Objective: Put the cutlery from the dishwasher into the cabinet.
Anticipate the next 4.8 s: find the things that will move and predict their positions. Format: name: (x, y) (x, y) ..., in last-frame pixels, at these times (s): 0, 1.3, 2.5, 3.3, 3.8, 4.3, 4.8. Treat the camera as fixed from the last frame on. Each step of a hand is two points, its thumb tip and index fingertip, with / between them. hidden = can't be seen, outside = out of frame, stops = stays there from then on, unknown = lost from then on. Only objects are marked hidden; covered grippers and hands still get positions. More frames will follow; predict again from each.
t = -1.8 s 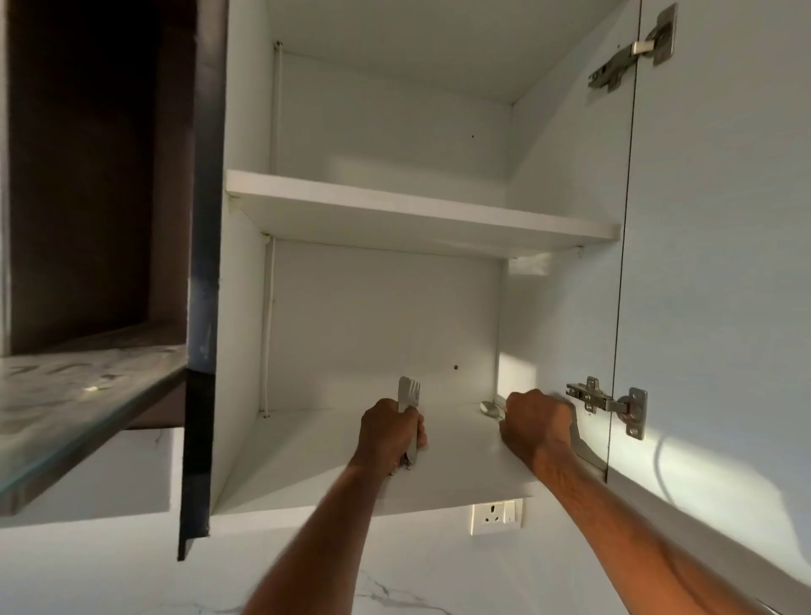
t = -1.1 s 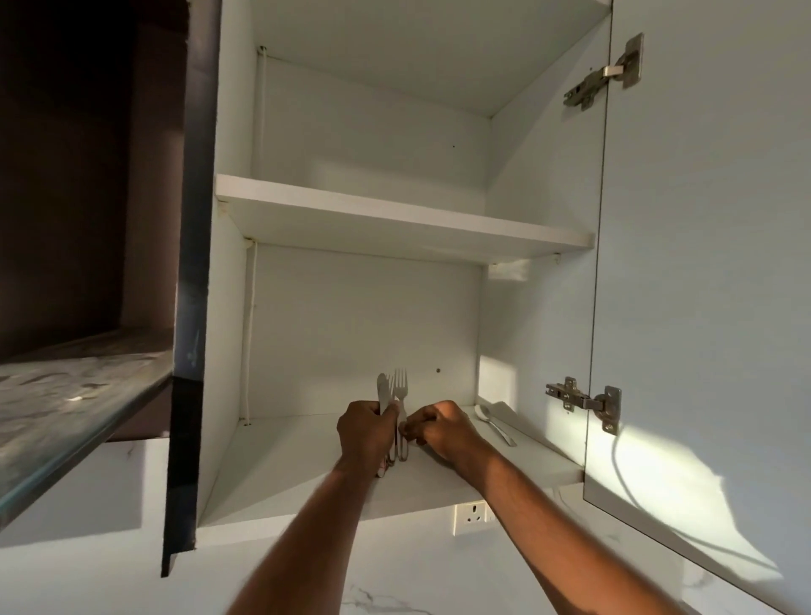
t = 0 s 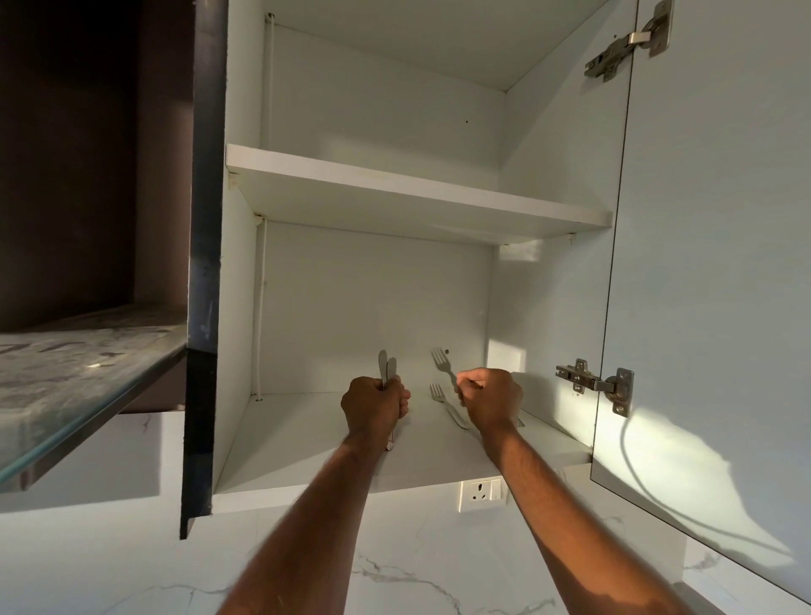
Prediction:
bunch of steel cutlery: (388, 387) (390, 409) (420, 425) stops
steel fork: (451, 375) hidden hidden (453, 409) stops
left hand: (394, 377)/(405, 395) (386, 397)/(376, 402) (395, 401)/(397, 406) unknown
right hand: (459, 384)/(454, 389) (419, 411)/(420, 416) (447, 374)/(441, 387) unknown

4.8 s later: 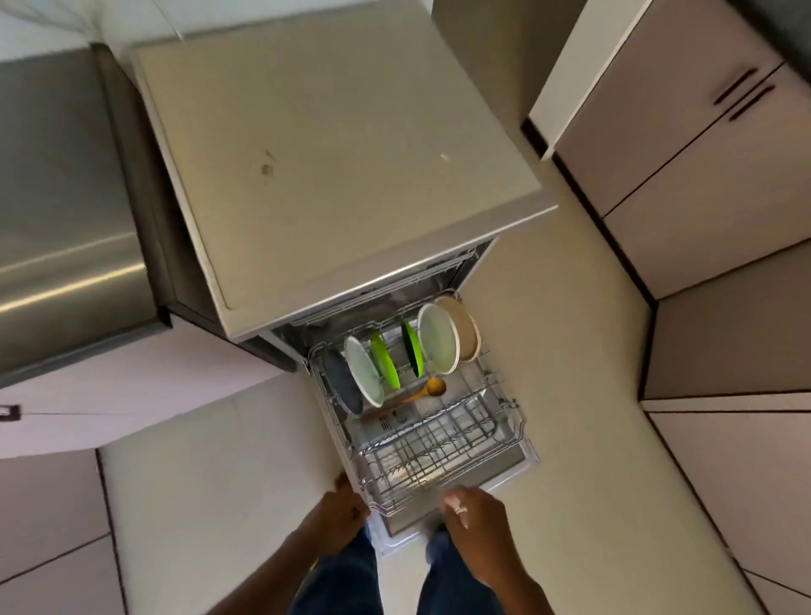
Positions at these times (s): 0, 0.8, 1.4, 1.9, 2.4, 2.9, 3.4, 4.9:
wooden ladle: (408, 397) (420, 401) (517, 282) hidden hidden hidden hidden hidden
left hand: (362, 508)/(362, 515) (404, 427)/(396, 414) (482, 312)/(493, 295) unknown
right hand: (439, 505)/(440, 502) (423, 415)/(419, 406) (498, 326)/(481, 281) unknown

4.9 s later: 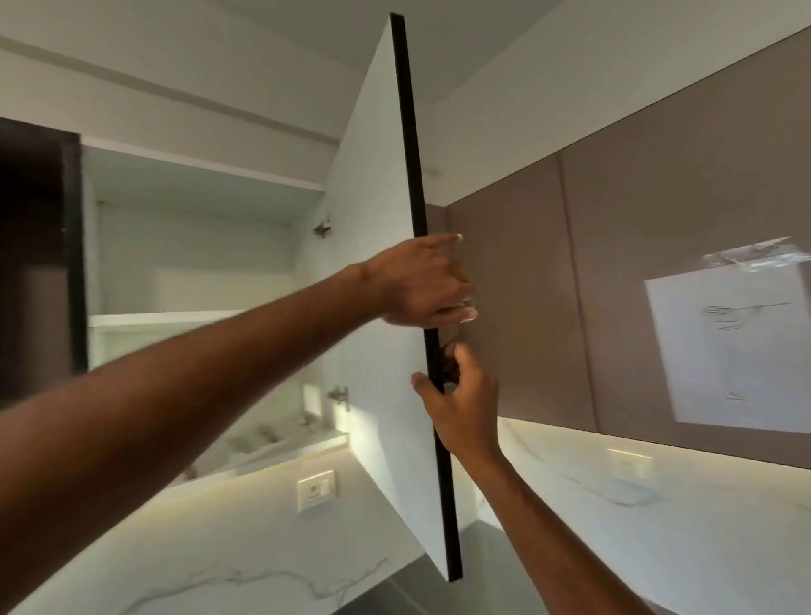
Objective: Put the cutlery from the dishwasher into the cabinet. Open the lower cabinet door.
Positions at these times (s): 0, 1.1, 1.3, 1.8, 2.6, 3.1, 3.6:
wall cabinet door: (387, 298) (244, 332) (233, 322) (218, 314) hidden hidden hidden
left hand: (475, 310)/(455, 302) (180, 349)/(181, 298) (182, 349)/(183, 298) (215, 423)/(227, 366) outside/(776, 563) outside unknown
right hand: (412, 372)/(435, 361) (134, 420)/(152, 375) (136, 423)/(152, 377) (294, 483)/(282, 430) outside unknown

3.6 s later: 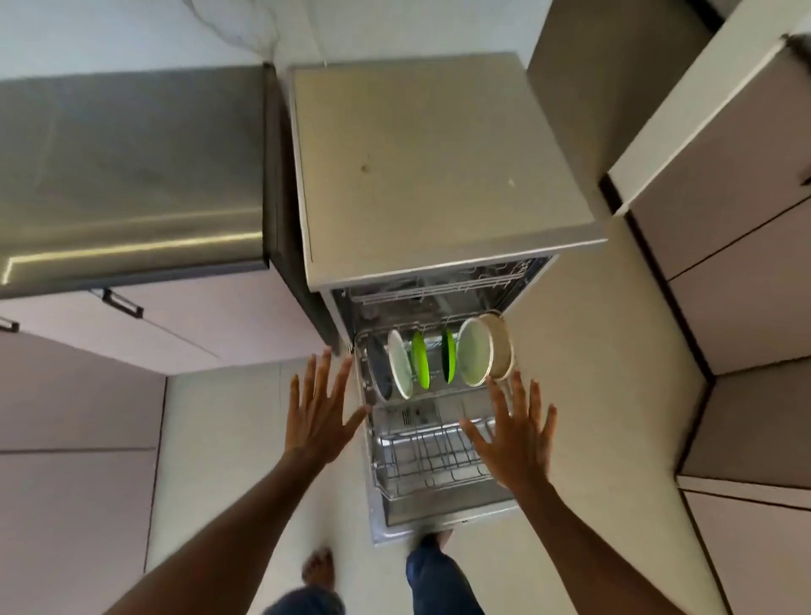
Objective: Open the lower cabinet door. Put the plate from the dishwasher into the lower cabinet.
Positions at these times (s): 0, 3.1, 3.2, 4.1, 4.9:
white plate: (400, 363) (400, 363) (400, 363) (411, 378) (181, 553)
white plate: (474, 351) (474, 351) (474, 351) (480, 367) (236, 546)
left hand: (368, 406)/(344, 357) (382, 412)/(364, 392) (385, 407)/(369, 386) (401, 401)/(394, 399) (199, 561)/(216, 538)
right hand: (465, 419)/(490, 383) (401, 385)/(409, 376) (429, 389)/(438, 381) (490, 377)/(493, 378) (258, 563)/(245, 535)

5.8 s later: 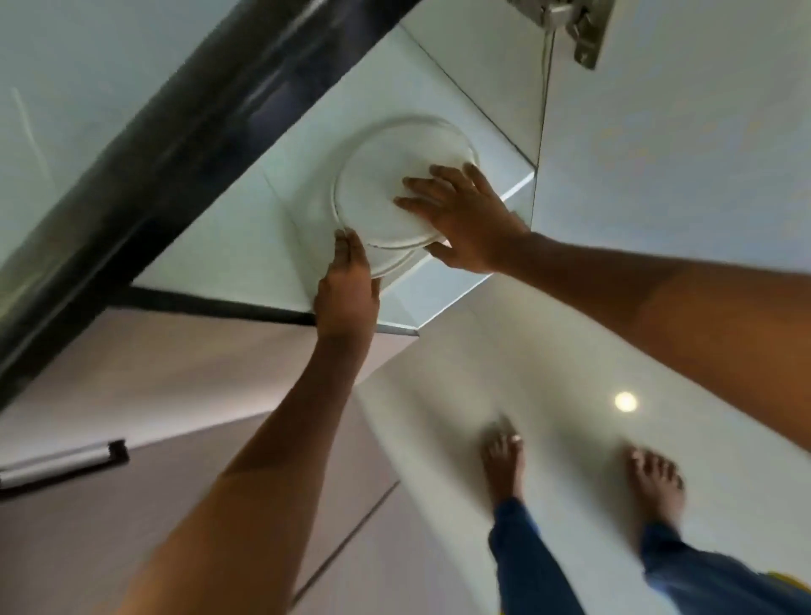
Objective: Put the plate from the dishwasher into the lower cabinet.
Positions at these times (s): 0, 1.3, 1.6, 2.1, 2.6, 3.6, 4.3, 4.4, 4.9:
white plate: (374, 228) (328, 119) (328, 119) (328, 119) hidden hidden hidden hidden hidden
white plate: (403, 181) (351, 67) (351, 67) (351, 67) hidden hidden hidden hidden hidden
dark speckled plate: (747, 183) (747, 183) (747, 183) (747, 183) (747, 183) outside outside outside (561, 459)
tan speckled plate: outside outside outside outside outside outside outside outside (578, 430)
left hand: (367, 278)/(342, 230) (364, 197)/(335, 179) (434, 292)/(403, 256) (754, 548)/(680, 492) outside outside outside outside (525, 470)/(516, 430)
right hand: (435, 248)/(408, 199) (378, 180)/(381, 121) (452, 245)/(439, 209) (777, 503)/(742, 454) outside outside outside outside (627, 463)/(597, 434)

